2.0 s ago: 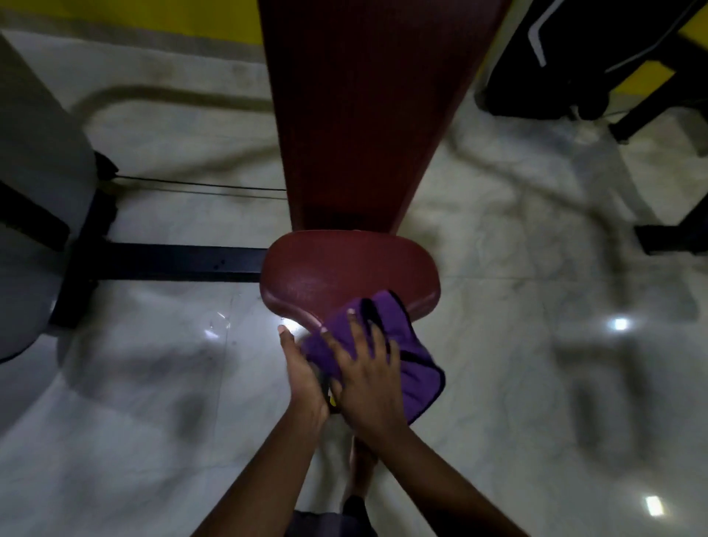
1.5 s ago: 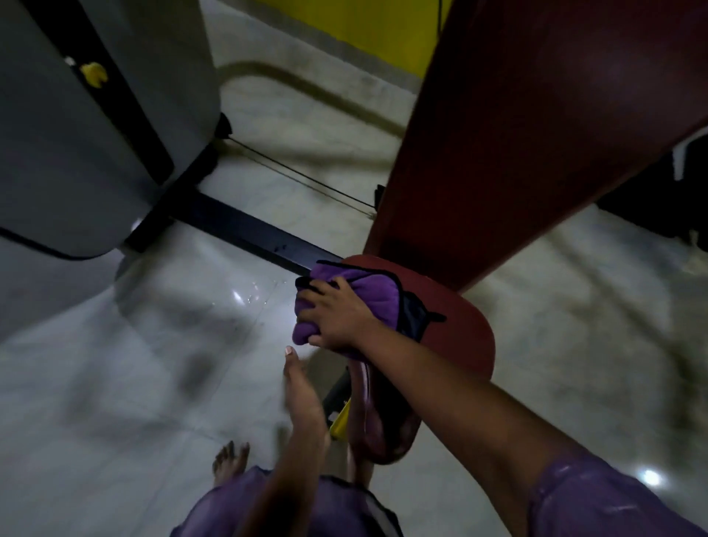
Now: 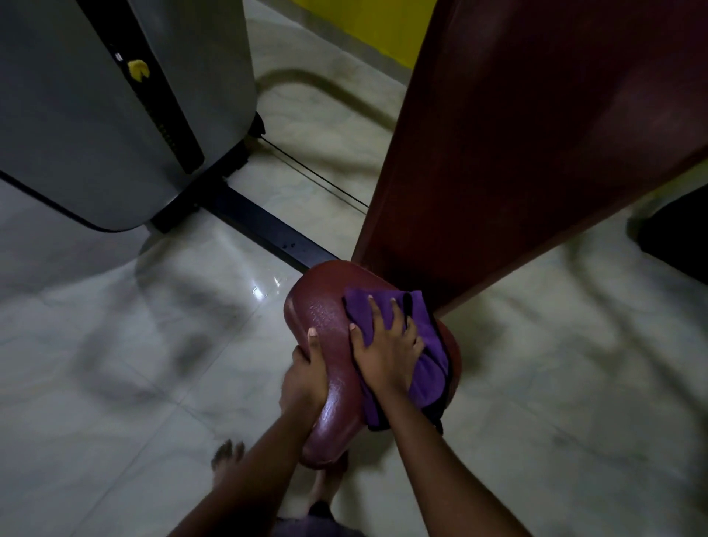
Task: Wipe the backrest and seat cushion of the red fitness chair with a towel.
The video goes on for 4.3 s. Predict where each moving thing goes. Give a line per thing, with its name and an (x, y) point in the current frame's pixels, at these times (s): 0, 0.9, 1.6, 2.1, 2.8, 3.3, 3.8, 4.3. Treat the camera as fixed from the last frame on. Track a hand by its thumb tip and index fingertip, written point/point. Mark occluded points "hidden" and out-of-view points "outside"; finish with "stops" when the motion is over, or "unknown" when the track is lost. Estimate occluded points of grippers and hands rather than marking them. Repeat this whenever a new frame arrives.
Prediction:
purple and dark navy towel: (400, 352) (94, 459) outside outside outside (61, 396) (8, 345) (163, 385)
left hand: (308, 329)/(308, 344) (38, 428)/(62, 340) outside outside outside outside/(45, 284) (3, 299)/(46, 208) (67, 313)/(168, 203)
right hand: (352, 328)/(369, 304) (109, 430)/(111, 352) outside (42, 377)/(29, 396) (103, 385)/(117, 361) (154, 363)/(177, 353) outside (232, 293)/(244, 286)

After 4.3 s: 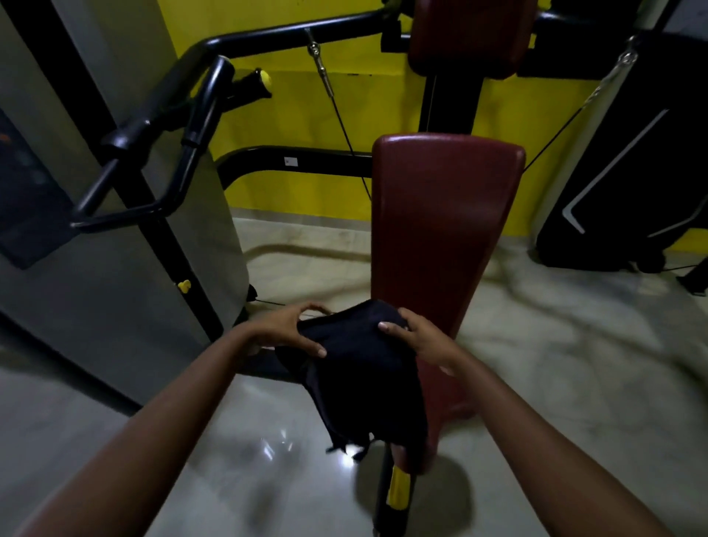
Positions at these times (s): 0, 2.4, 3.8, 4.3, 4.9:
purple and dark navy towel: (363, 376) (445, 189) hidden hidden (377, 304)
left hand: (328, 355)/(333, 312) (398, 178)/(379, 157) unknown
right hand: (377, 326)/(376, 326) (426, 163)/(452, 150) unknown

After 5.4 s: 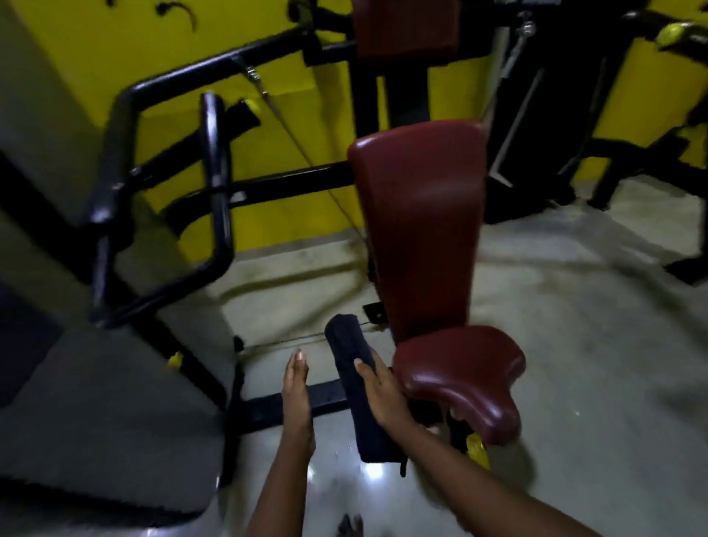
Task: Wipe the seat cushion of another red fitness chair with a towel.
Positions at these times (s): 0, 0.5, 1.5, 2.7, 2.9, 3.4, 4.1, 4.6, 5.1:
purple and dark navy towel: (363, 387) outside outside outside outside outside outside outside outside
left hand: (302, 356)/(301, 348) outside unknown
right hand: (357, 362)/(352, 345) outside outside outside outside outside outside outside outside

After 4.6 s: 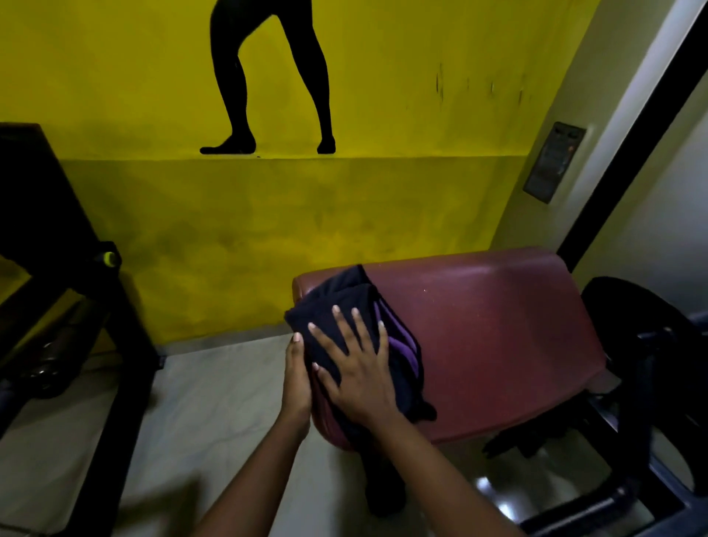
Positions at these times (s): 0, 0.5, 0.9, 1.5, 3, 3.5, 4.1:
purple and dark navy towel: (356, 345) (358, 328) (425, 324) (477, 364) (573, 334) (525, 300) (562, 306)
left hand: (306, 331)/(312, 328) (303, 320)/(304, 318) (317, 320)/(304, 319) (424, 368)/(411, 328) (494, 344)/(484, 311) (493, 345)/(480, 309) (534, 335)/(528, 302)
right hand: (316, 361)/(318, 318) (331, 330)/(329, 292) (396, 312)/(413, 289) (456, 361)/(468, 329) (558, 337)/(553, 305) (507, 301)/(494, 272) (553, 285)/(564, 261)

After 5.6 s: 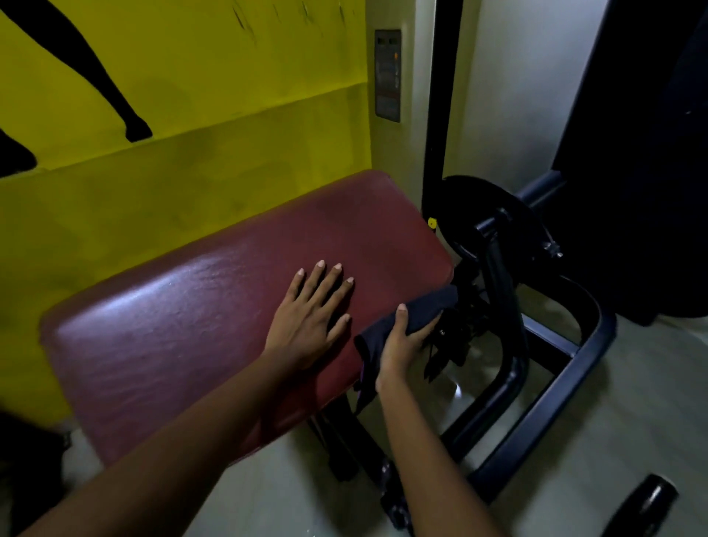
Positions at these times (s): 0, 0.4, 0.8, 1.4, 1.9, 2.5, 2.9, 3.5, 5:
purple and dark navy towel: (396, 329) (376, 350) (284, 427) (237, 464) outside (166, 513) (103, 444) (93, 420) outside
left hand: (344, 312)/(343, 280) (281, 373)/(290, 333) (224, 422)/(239, 375) (164, 480)/(183, 428) outside (95, 504)/(160, 465) (43, 380)/(91, 382) (37, 352)/(73, 360) outside
right hand: (403, 305)/(437, 310) (389, 322)/(426, 324) (296, 385)/(347, 383) (233, 417)/(299, 405) outside/(88, 532) (158, 415)/(145, 366) (173, 405)/(148, 362) (138, 378)/(132, 342) outside

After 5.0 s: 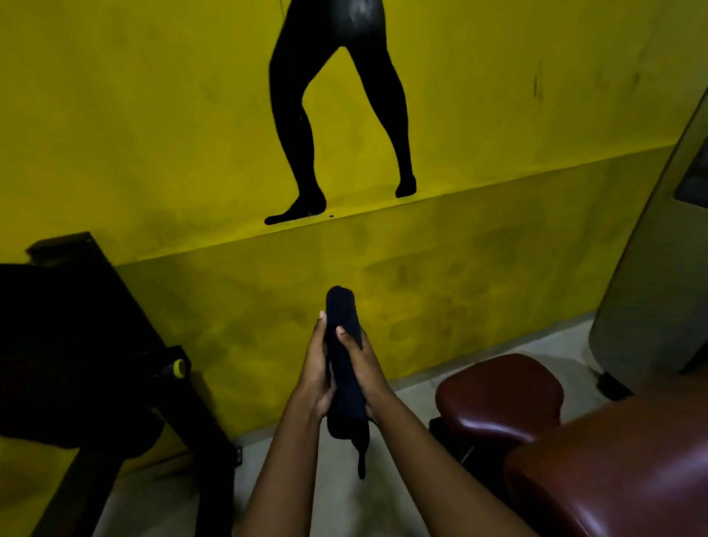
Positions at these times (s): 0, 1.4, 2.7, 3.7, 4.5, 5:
purple and dark navy towel: (345, 365) (631, 344) outside outside (595, 440) (574, 450)
left hand: (335, 318)/(361, 322) (590, 323)/(608, 336) (691, 332)/(704, 374) (707, 335)/outside (647, 356)/outside (698, 418)/outside
right hand: (334, 331)/(336, 321) (596, 328)/(632, 323) outside outside (581, 420)/(645, 432) (589, 438)/(621, 469)

